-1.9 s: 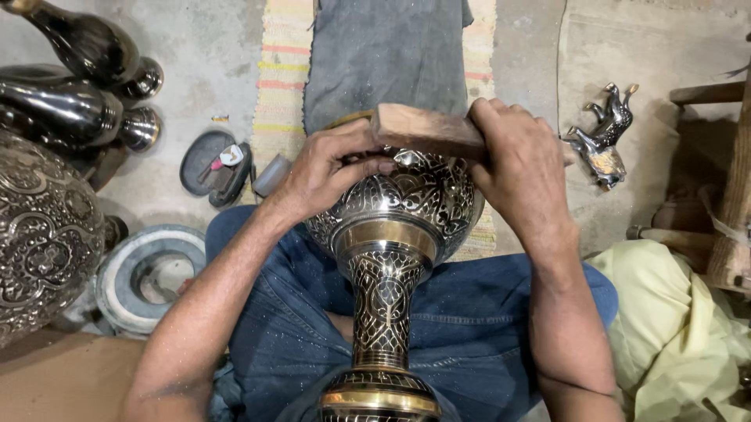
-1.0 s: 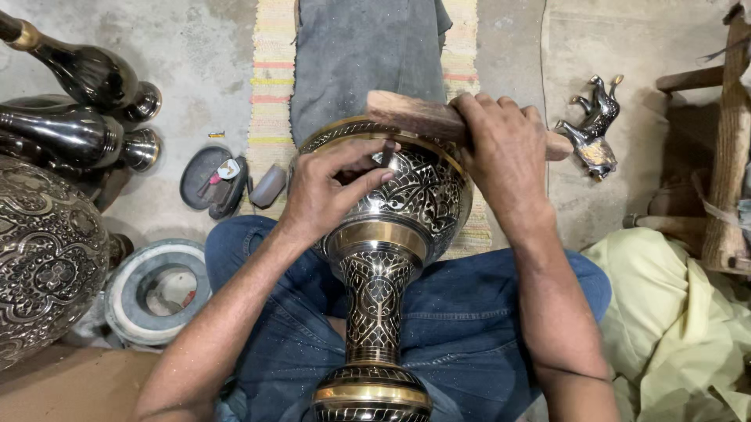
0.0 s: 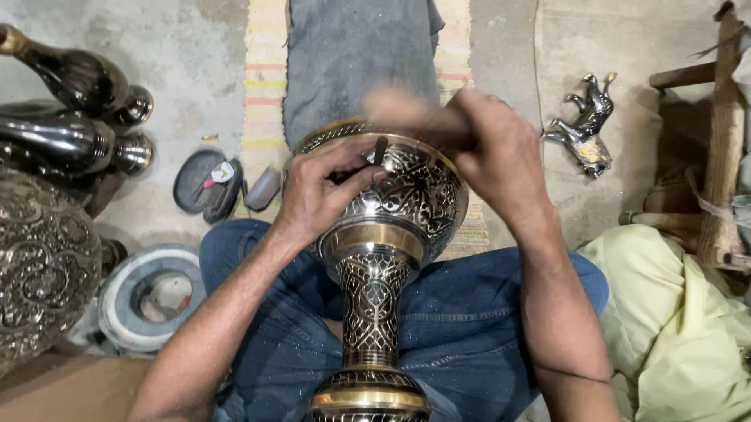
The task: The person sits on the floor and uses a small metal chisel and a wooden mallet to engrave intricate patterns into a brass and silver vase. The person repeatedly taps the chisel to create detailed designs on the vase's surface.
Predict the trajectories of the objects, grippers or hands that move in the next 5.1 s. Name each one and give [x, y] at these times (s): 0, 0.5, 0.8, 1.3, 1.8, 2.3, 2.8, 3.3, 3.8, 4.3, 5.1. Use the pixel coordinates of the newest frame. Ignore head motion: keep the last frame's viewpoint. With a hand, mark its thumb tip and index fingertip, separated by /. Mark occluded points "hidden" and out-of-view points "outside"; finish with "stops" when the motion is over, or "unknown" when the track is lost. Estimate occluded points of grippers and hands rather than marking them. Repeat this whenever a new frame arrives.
wooden mallet stick: [440, 121] [460, 101] [432, 122] [449, 136] [554, 67] [537, 70] [480, 104] [509, 86] [446, 139] [439, 118] [444, 113]
small metal chisel: [379, 151] [384, 150] [382, 153] [379, 160] [379, 150] [379, 146] [378, 149] [372, 145] [373, 159] [368, 147] [350, 177]
left hand: [380, 175]/[377, 139] [380, 174]/[378, 139] [379, 175]/[381, 143] [381, 174]/[382, 154] [378, 170]/[377, 135] [376, 171]/[376, 141] [379, 170]/[376, 137] [372, 173]/[364, 142] [376, 175]/[372, 151] [369, 166]/[366, 134] [360, 191]/[351, 161]
right hand: [456, 132]/[457, 104] [442, 131]/[462, 113] [457, 152]/[449, 122] [449, 145]/[455, 118] [493, 84]/[505, 96] [482, 87]/[497, 89] [457, 130]/[457, 109] [473, 103]/[492, 83] [451, 150]/[462, 127] [450, 145]/[449, 104] [451, 139]/[452, 100]

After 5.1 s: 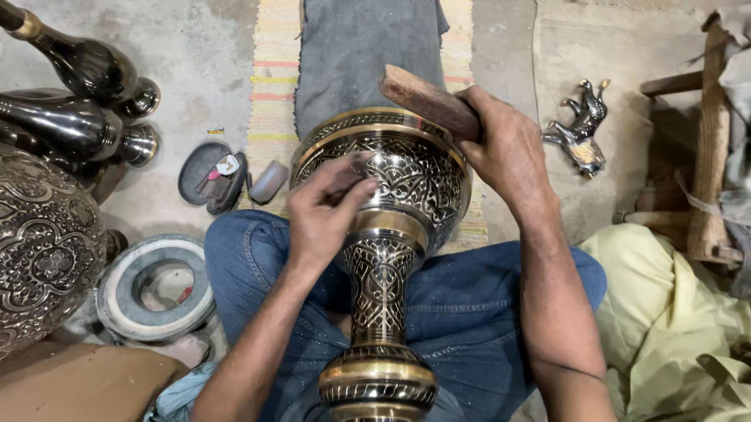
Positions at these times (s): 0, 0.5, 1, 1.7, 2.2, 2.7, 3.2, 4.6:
wooden mallet stick: [452, 113] [454, 139] [507, 130] [469, 148] [465, 157] [464, 157] [460, 158] [454, 156]
small metal chisel: [361, 172] [405, 167] [404, 169] [408, 167] [404, 177] [405, 178] [404, 178] [398, 178]
left hand: [371, 186]/[363, 156] [401, 187]/[400, 162] [400, 188]/[403, 157] [402, 188]/[407, 157] [404, 186]/[405, 166] stops
right hand: [458, 137]/[459, 100] [473, 160]/[462, 119] [467, 144]/[488, 146] [473, 167]/[475, 148] [483, 165]/[484, 150] [475, 165]/[479, 145] [473, 172]/[474, 151] [473, 171]/[474, 148]

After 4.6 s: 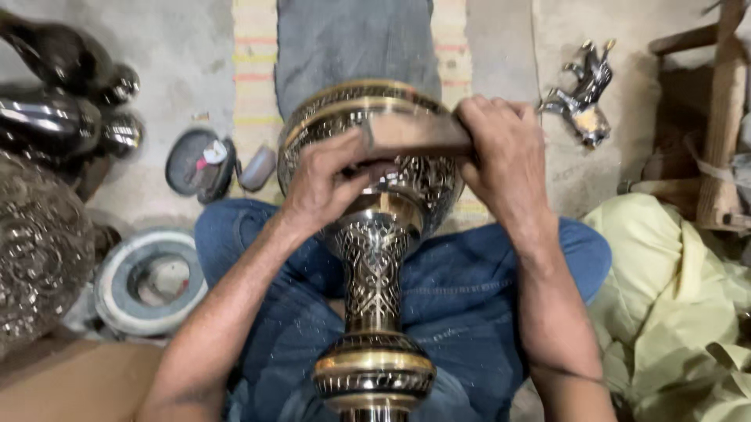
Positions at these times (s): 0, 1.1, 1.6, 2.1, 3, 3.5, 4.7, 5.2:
wooden mallet stick: [446, 134] [451, 130] [538, 84] [492, 103] [453, 134] [461, 141] [447, 105] [442, 118]
small metal chisel: [387, 159] [384, 157] [382, 152] [386, 149] [381, 159] [377, 167] [361, 150] [365, 155]
left hand: [391, 169]/[399, 146] [379, 174]/[384, 147] [375, 173]/[380, 137] [376, 170]/[381, 137] [375, 176]/[380, 144] [376, 173]/[380, 150] [366, 172]/[357, 144] [366, 167]/[360, 139]
right hand: [467, 149]/[467, 124] [468, 147]/[470, 118] [465, 119]/[472, 121] [459, 126]/[482, 116] [464, 133]/[471, 113] [485, 146]/[479, 129] [444, 120]/[447, 85] [454, 128]/[445, 100]

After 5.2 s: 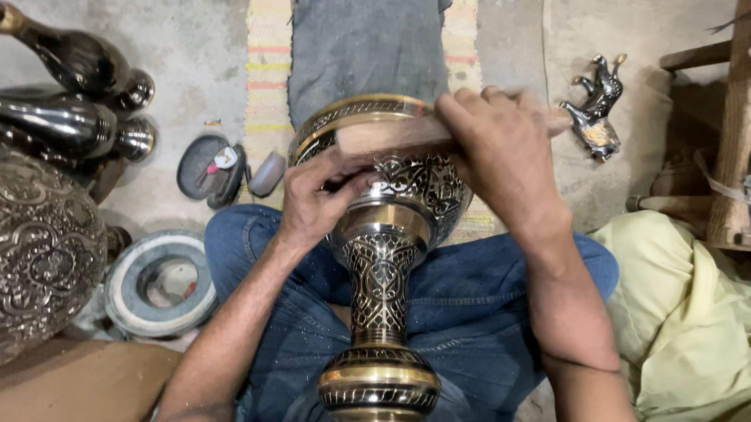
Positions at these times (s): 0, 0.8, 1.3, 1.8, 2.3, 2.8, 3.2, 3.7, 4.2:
wooden mallet stick: [448, 131] [443, 107] [444, 94] [445, 132] [435, 117] [443, 118] [452, 118] [455, 94] [457, 82]
small metal chisel: [371, 166] [372, 155] [373, 151] [371, 165] [375, 156] [354, 141] [364, 149] [365, 148] [367, 143]
left hand: [372, 179]/[366, 151] [372, 176]/[369, 142] [373, 175]/[371, 144] [374, 172]/[380, 146] [373, 173]/[377, 140] [362, 160]/[351, 127] [372, 172]/[362, 144] [367, 171]/[365, 137] [367, 167]/[365, 134]
right hand: [460, 142]/[451, 115] [442, 126]/[450, 99] [439, 134]/[446, 104] [450, 144]/[446, 96] [451, 128]/[454, 100] [451, 140]/[456, 103] [445, 138]/[451, 90] [447, 124]/[458, 102] [441, 130]/[450, 82]

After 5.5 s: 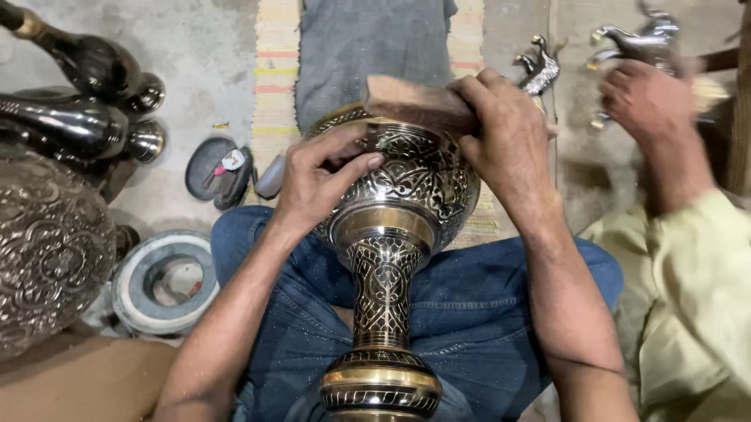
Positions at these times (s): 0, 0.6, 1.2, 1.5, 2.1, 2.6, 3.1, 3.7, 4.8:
wooden mallet stick: [455, 113] [443, 97] [458, 66] [437, 96] [440, 110] [445, 88] [462, 74] [442, 97] [454, 91]
left hand: [377, 162]/[368, 128] [373, 162]/[365, 129] [372, 160]/[365, 126] [369, 158]/[364, 126] [369, 157]/[368, 118] [369, 154]/[369, 118] [371, 153]/[369, 119] [370, 153]/[376, 120] [364, 152]/[371, 125]
right hand: [466, 131]/[460, 90] [448, 121]/[441, 74] [439, 111]/[452, 74] [455, 128]/[450, 104] [456, 120]/[454, 86] [461, 118]/[453, 91] [448, 125]/[457, 104] [461, 123]/[454, 94] [455, 133]/[461, 104]

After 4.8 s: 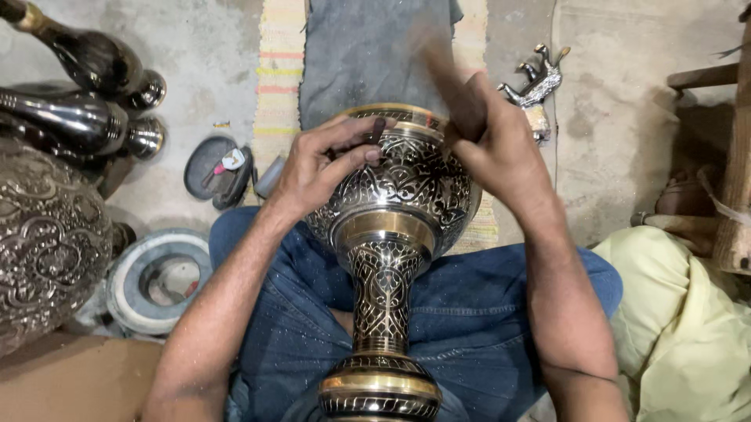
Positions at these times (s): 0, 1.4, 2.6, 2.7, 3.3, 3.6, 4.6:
wooden mallet stick: [458, 96] [490, 205] [514, 75] [482, 121] [495, 126] [483, 116] [495, 85]
small metal chisel: [377, 131] [295, 86] [424, 138] [422, 143] stops
engraved brass and silver vase: [384, 238] [375, 243] [399, 243] stops
left hand: [368, 154]/[375, 127] [299, 95]/[288, 77] [428, 161]/[418, 128] [428, 162]/[418, 129] [430, 163]/[420, 130] [425, 168]/[414, 138] [424, 166]/[413, 136]
right hand: [458, 137]/[464, 109] [480, 183]/[475, 188] [474, 116]/[482, 100] [479, 128]/[482, 105] [488, 131]/[496, 104] [490, 130]/[493, 108] [490, 115]/[495, 101]

